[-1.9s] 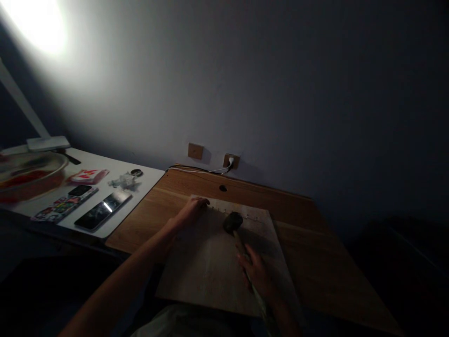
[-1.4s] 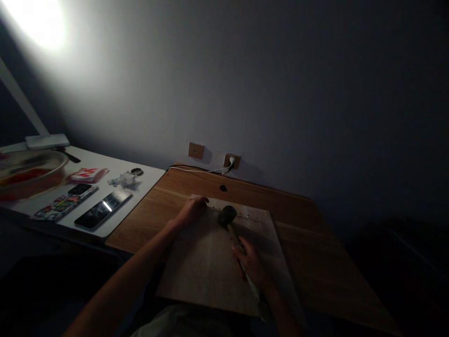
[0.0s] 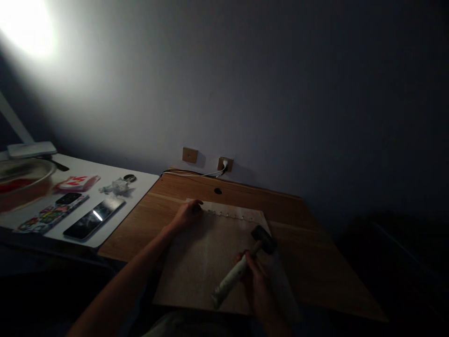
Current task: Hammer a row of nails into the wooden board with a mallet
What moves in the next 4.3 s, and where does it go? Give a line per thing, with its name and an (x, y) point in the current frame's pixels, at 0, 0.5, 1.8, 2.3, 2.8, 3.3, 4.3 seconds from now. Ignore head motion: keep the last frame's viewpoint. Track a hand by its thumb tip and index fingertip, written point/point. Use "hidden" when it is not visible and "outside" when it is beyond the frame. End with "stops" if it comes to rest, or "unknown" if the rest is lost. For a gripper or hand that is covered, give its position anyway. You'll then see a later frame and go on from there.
black mallet with pale handle: (248, 257) (243, 259) (229, 252) stops
square wooden board: (220, 252) (220, 252) (268, 247) (294, 245) (294, 244) (293, 244) (224, 244)
left hand: (199, 214)/(203, 206) (197, 214)/(199, 208) (231, 253)/(236, 242) (261, 248)/(262, 240) (272, 252)/(277, 246) (270, 261)/(271, 249) (191, 250)/(197, 245)
right hand: (247, 253)/(243, 252) (238, 264)/(237, 259) (304, 279)/(299, 271) (341, 282)/(336, 277) (355, 287)/(358, 281) (352, 291)/(350, 282) (295, 293)/(280, 278)

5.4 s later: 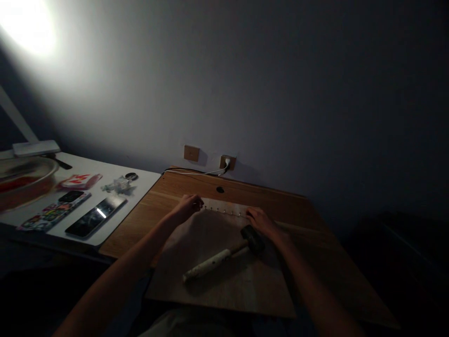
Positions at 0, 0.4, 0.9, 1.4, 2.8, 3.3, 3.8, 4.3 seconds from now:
bunch of small metal nails: hidden hidden hidden hidden hidden hidden (219, 208) (225, 224)
left hand: (202, 198)/(198, 201) (204, 202)/(199, 205) (208, 205)/(205, 206) (207, 201)/(204, 206) (209, 195)/(210, 201) (223, 200)/(218, 202) (219, 203)/(220, 207) (230, 218)/(227, 225)
right hand: (248, 217)/(245, 219) (253, 199)/(253, 201) (236, 212)/(243, 214) (248, 195)/(246, 204) (230, 196)/(232, 201) (236, 196)/(239, 204) (224, 190)/(215, 199) (253, 221)/(249, 224)

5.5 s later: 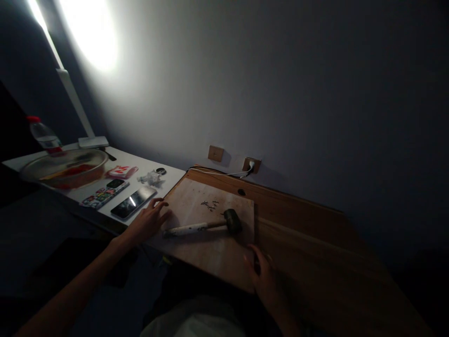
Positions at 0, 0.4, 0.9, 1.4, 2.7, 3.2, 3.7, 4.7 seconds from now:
square wooden board: (206, 226) (200, 223) (200, 223) (200, 223) (200, 223) (200, 223) (202, 223) (263, 254)
left hand: (168, 212)/(168, 207) (146, 200)/(140, 188) (148, 198)/(140, 184) (140, 202)/(128, 186) (147, 200)/(137, 185) (147, 198)/(140, 184) (166, 208)/(165, 201) (222, 244)/(226, 240)
right hand: (247, 255)/(246, 246) (244, 254)/(244, 245) (245, 255)/(245, 245) (247, 254)/(247, 247) (245, 256)/(244, 246) (244, 255)/(244, 245) (243, 252)/(242, 244) (301, 280)/(296, 268)

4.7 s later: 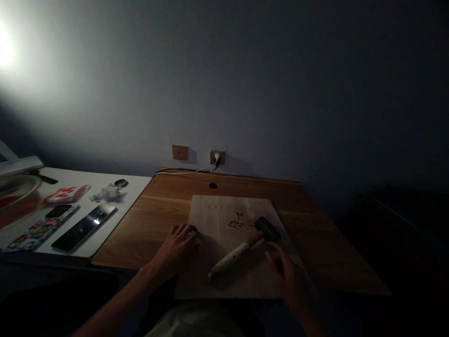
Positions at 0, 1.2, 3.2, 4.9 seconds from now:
black mallet with pale handle: (247, 245) (279, 253) (281, 239) (279, 237)
left hand: (196, 244)/(200, 239) (231, 214)/(236, 216) (255, 209)/(261, 203) (246, 210)/(251, 208)
right hand: (268, 253)/(265, 244) (271, 242)/(281, 233) (275, 229)/(273, 229) (272, 223)/(272, 227)

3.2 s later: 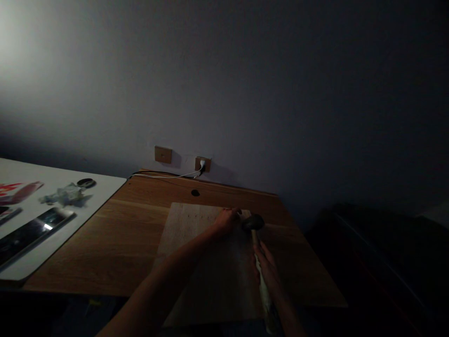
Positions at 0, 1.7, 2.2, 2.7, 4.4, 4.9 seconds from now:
left hand: (236, 220)/(241, 214) (226, 221)/(232, 219) (227, 219)/(231, 219) (226, 219)/(232, 209) (218, 219)/(224, 216) (218, 220)/(224, 219)

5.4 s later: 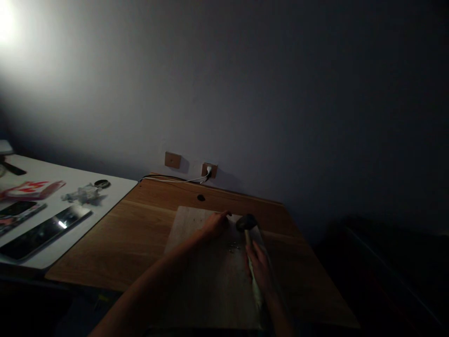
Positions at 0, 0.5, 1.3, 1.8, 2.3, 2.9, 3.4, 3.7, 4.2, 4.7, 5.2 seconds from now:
black mallet with pale handle: (250, 254) (241, 245) (253, 259) (248, 255) (244, 253) (234, 245) (245, 252) (255, 261) (249, 255) (232, 245) (230, 243)
left hand: (224, 224)/(231, 217) (224, 224)/(227, 215) (228, 245)/(227, 249) (217, 222)/(222, 223) (218, 223)/(222, 224) (219, 225)/(223, 215) (218, 226)/(222, 216) (231, 241)/(236, 241) (218, 225)/(225, 224) (210, 222)/(217, 222) (211, 223)/(217, 223)
right hand: (245, 242)/(243, 241) (233, 235)/(233, 235) (247, 247)/(248, 245) (243, 245)/(243, 249) (238, 242)/(238, 246) (227, 234)/(227, 239) (239, 242)/(239, 244) (250, 248)/(251, 247) (244, 245)/(245, 247) (226, 234)/(226, 240) (223, 233)/(224, 236)

